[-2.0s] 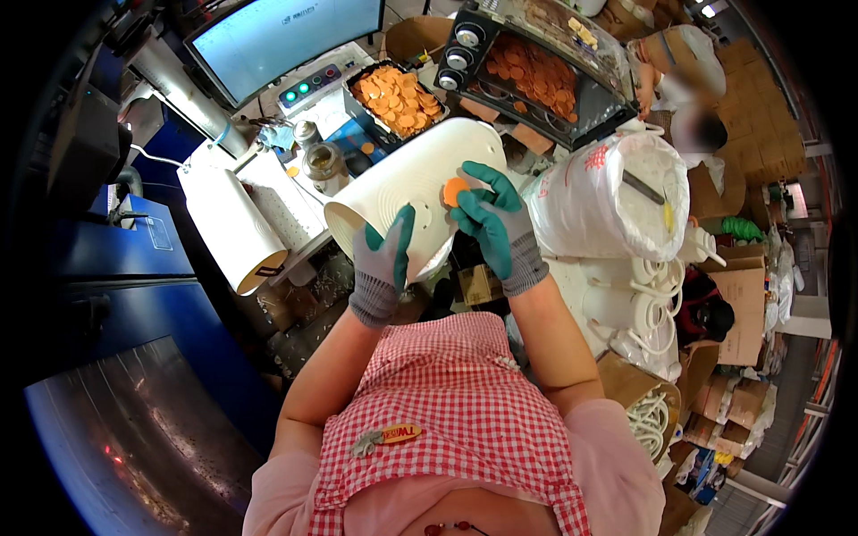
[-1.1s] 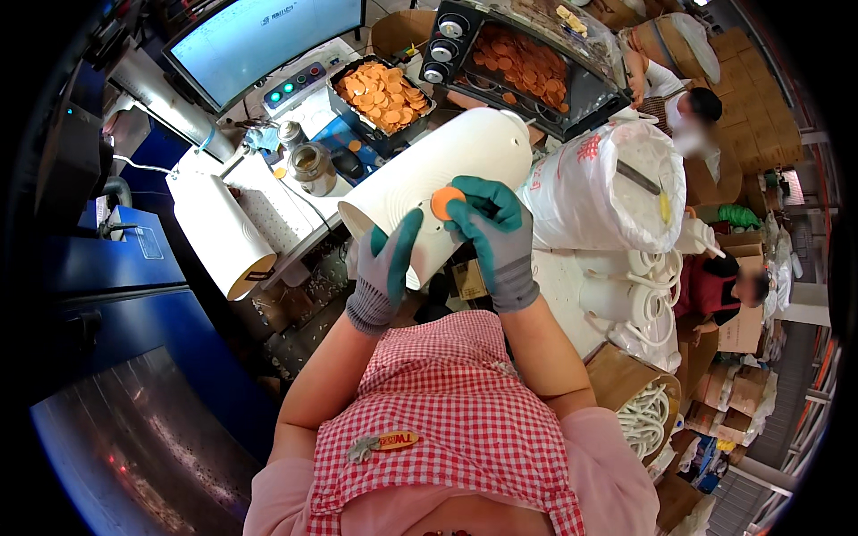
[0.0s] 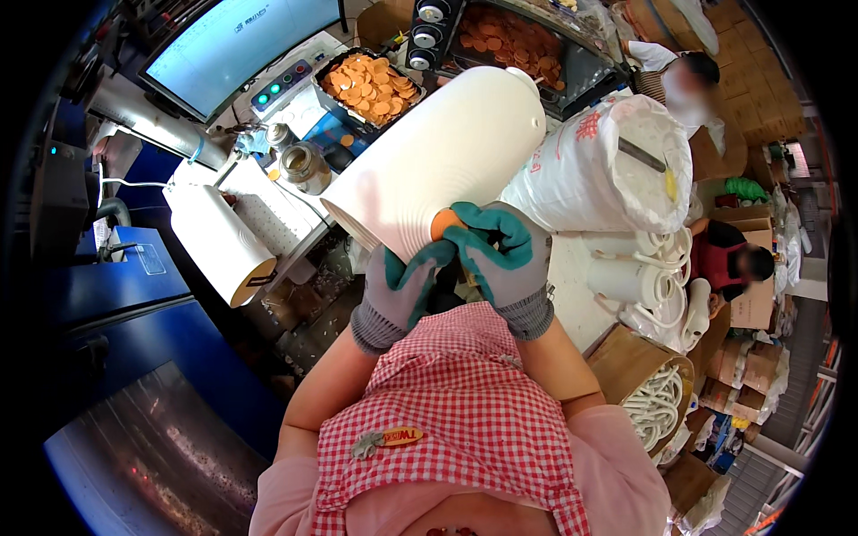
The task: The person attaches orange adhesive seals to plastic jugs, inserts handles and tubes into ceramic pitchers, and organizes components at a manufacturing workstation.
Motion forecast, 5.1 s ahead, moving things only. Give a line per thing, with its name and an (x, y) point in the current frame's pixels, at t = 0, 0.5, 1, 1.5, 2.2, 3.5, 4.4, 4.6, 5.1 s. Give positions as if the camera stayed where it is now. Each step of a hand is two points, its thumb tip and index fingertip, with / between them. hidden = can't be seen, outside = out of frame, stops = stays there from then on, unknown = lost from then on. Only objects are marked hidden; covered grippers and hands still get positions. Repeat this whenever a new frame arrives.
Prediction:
white plastic jug body: (436, 158) (439, 167) (448, 171) (438, 192) (462, 200) (461, 168) (458, 179) (425, 181) (486, 209)
orange round seal: (448, 224) (430, 226) (428, 213) (417, 219) (405, 243) (411, 244) (407, 249) (393, 234) (396, 277)
yellow-handled tool: (669, 181) (669, 181) (669, 181) (669, 181) (669, 181) (489, 247) (460, 249) hidden hidden
left hand: (435, 262)/(436, 238) (412, 238)/(411, 227) (410, 246)/(401, 218) (401, 243)/(402, 217) (396, 246)/(404, 235) (401, 250)/(390, 235) (419, 257)/(390, 231) (403, 245)/(373, 231) (395, 280)/(397, 258)
right hand: (456, 237)/(465, 227) (455, 242)/(456, 214) (440, 231)/(450, 207) (427, 237)/(441, 214) (417, 261)/(431, 235) (495, 258)/(479, 221) (501, 273)/(476, 230) (509, 226)/(485, 189) (677, 165)/(639, 126)

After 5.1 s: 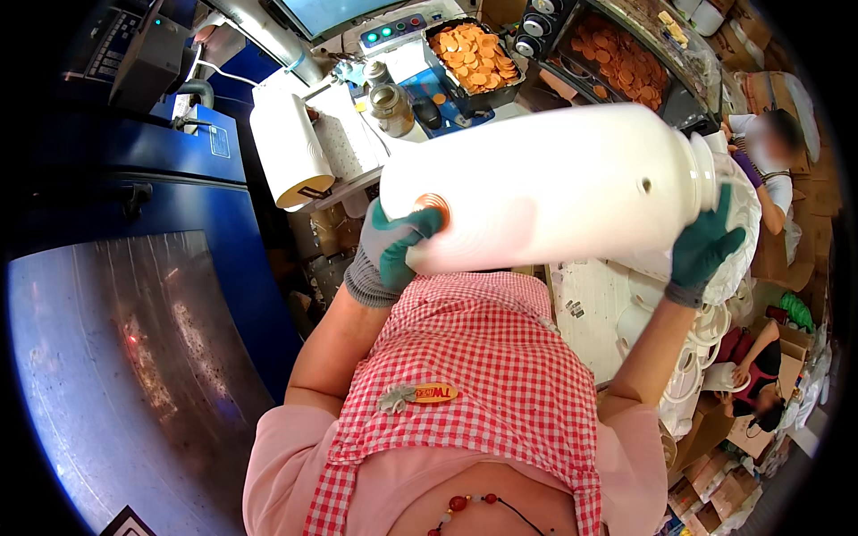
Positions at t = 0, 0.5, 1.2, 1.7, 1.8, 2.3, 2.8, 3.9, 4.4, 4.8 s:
white plastic jug body: (539, 188) (511, 247) (504, 231) (348, 145) (391, 130) (341, 140) (295, 125) (284, 137) stops
white plastic jug body: (291, 145) (291, 145) (291, 145) (291, 145) (291, 145) (264, 145) (324, 274) (344, 274) (398, 260) (475, 225)
orange round seal: (430, 212) (428, 258) (411, 312) hidden hidden hidden hidden hidden hidden hidden
left hand: (427, 211)/(438, 196) (425, 242)/(441, 226) (354, 223)/(409, 212) (430, 297)/(440, 255) (396, 309)/(410, 298) (279, 198)/(286, 188) (341, 322)/(340, 320) (360, 326)/(353, 322) (403, 319)/(389, 301) (393, 144)/(426, 147)
right hand: (740, 232)/(717, 181) (720, 242)/(700, 190) (660, 148)/(620, 102) (433, 230)/(440, 189) (475, 204)/(474, 183) (431, 201)/(434, 192) (345, 150)/(349, 123) (348, 166)/(338, 136) (398, 240)/(415, 221) (495, 253)/(513, 188)

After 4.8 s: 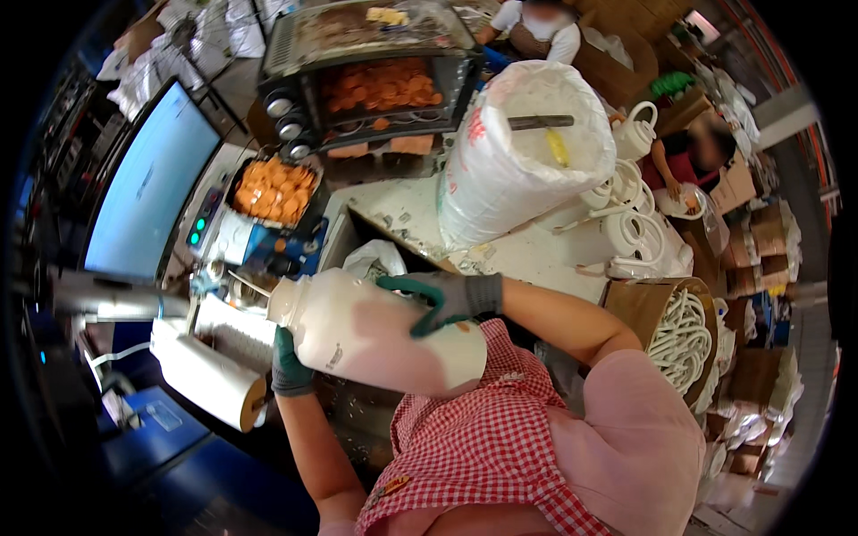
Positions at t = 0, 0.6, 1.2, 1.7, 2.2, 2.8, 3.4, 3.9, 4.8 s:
white plastic jug body: (382, 335) (422, 176) (417, 178) (414, 179) (381, 194) (447, 263) (443, 364) (521, 402) (593, 394)
dark metal pipe: (540, 122) (574, 98) (452, 110) (503, 124) (562, 149) stops
left hand: (275, 327)/(299, 303) (426, 208)/(398, 175) (436, 194)/(410, 166) (432, 204)/(403, 175) (374, 234)/(334, 204) (432, 245)/(386, 194) (422, 330)/(408, 318) (489, 372)/(482, 360) (589, 350)/(585, 342)
right hand: (417, 336)/(383, 276) (583, 92)/(583, 76) (500, 66)/(497, 88) (554, 98)/(548, 114) (544, 132)/(555, 126) (498, 117)/(496, 111) (421, 315)/(422, 302) (488, 382)/(478, 351) (597, 380)/(597, 374)

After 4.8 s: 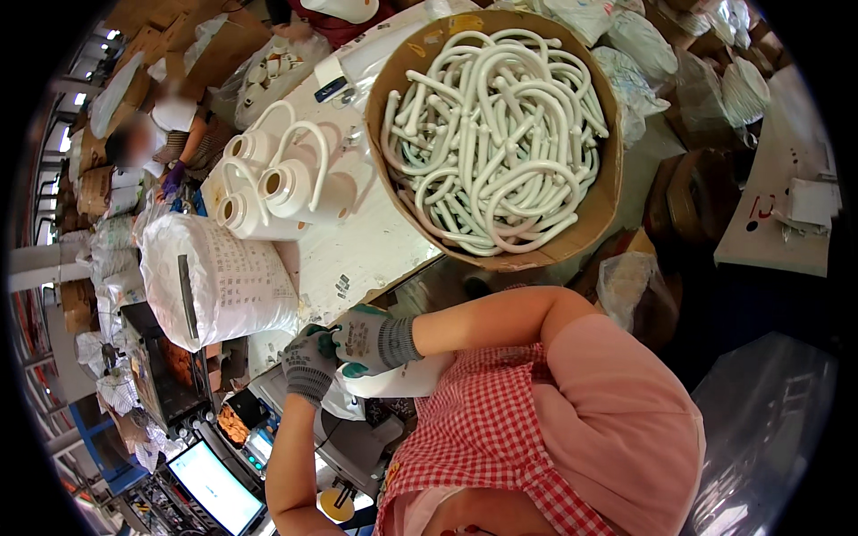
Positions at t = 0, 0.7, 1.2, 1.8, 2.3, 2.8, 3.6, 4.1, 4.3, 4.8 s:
white plastic jug body: (382, 368) (508, 300) (425, 372) (275, 526) (262, 531) (251, 532) (278, 505) (262, 467) (274, 376) (285, 250)
white curved handle: hidden hidden (336, 206) (223, 481) (219, 507) (212, 514) (215, 495) (197, 471) (205, 337) (224, 262)
left hand: (335, 349)/(331, 343) (519, 175)/(511, 161) (294, 157)/(321, 157) (261, 447)/(270, 443) (251, 477)/(261, 477) (249, 487)/(257, 478) (296, 520)/(295, 512) (269, 485)/(271, 472) (265, 439)/(241, 426) outside
right hand: (351, 374)/(362, 353) (497, 345)/(514, 275) (558, 335)/(565, 244) (331, 477)/(299, 430) (298, 495)/(261, 455) (297, 495)/(250, 466) (268, 458)/(254, 447) (276, 426)/(244, 407) (302, 311)/(290, 291) (298, 202)/(314, 180)

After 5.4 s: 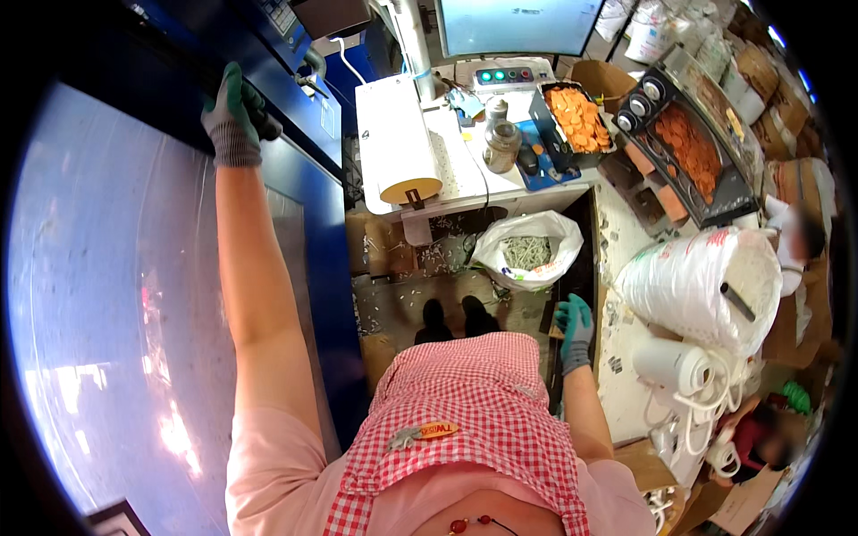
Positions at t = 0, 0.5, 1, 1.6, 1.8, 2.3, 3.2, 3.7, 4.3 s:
white plastic jug body: hidden hidden (101, 432) (100, 421) (101, 441) (212, 257) (595, 193) (611, 221) (592, 216)
blue sliding machine door: (168, 295) (149, 479) outside outside outside (244, 492) (242, 301) (273, 180) (273, 180)
left hand: (238, 64)/(242, 86) (232, 410)/(261, 412) (250, 484)/(263, 480) (260, 493)/(271, 489) (264, 479)/(277, 475) (287, 514)/(296, 501) (434, 95)/(448, 106) (515, 193)/(529, 188) (531, 185)/(541, 191)
right hand: (573, 300)/(570, 296) (343, 282)/(344, 277) (99, 387)/(97, 379) (79, 360)/(85, 353) (91, 388)/(91, 381) (231, 250)/(250, 209) (607, 206)/(634, 229) (719, 285)/(711, 266) (675, 225)/(670, 215)

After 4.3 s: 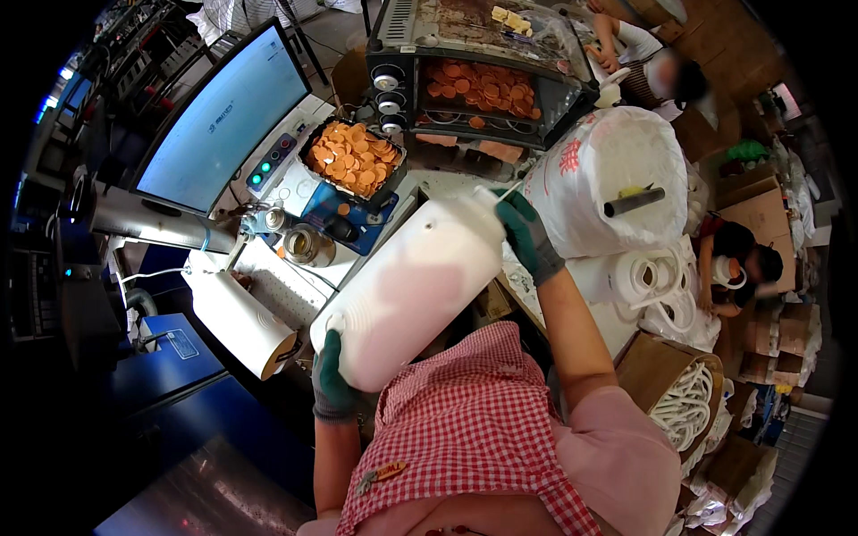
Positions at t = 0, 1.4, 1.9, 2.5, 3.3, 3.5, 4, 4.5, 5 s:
white plastic jug body: (409, 288) (400, 283) (380, 259) (381, 264) (419, 291) (416, 306) (414, 293) (428, 290) (468, 281)
orange round seal: hidden (422, 250) (397, 302) (408, 315) (422, 325) (420, 334) (396, 343) (393, 347) (434, 334)
left hand: (330, 332)/(349, 310) (394, 313)/(391, 299) (389, 346)/(394, 323) (411, 348)/(401, 321) (411, 348)/(412, 329) (412, 356)/(414, 331) (405, 363)/(396, 342) (388, 339)/(384, 326) (431, 324)/(430, 317)
right hand: (506, 198)/(495, 187) (434, 249)/(423, 234) (407, 306)/(405, 283) (423, 318)/(424, 306) (443, 337)/(431, 316) (439, 343)/(427, 320) (416, 358)/(408, 335) (604, 202)/(604, 195) (605, 188)/(617, 187)

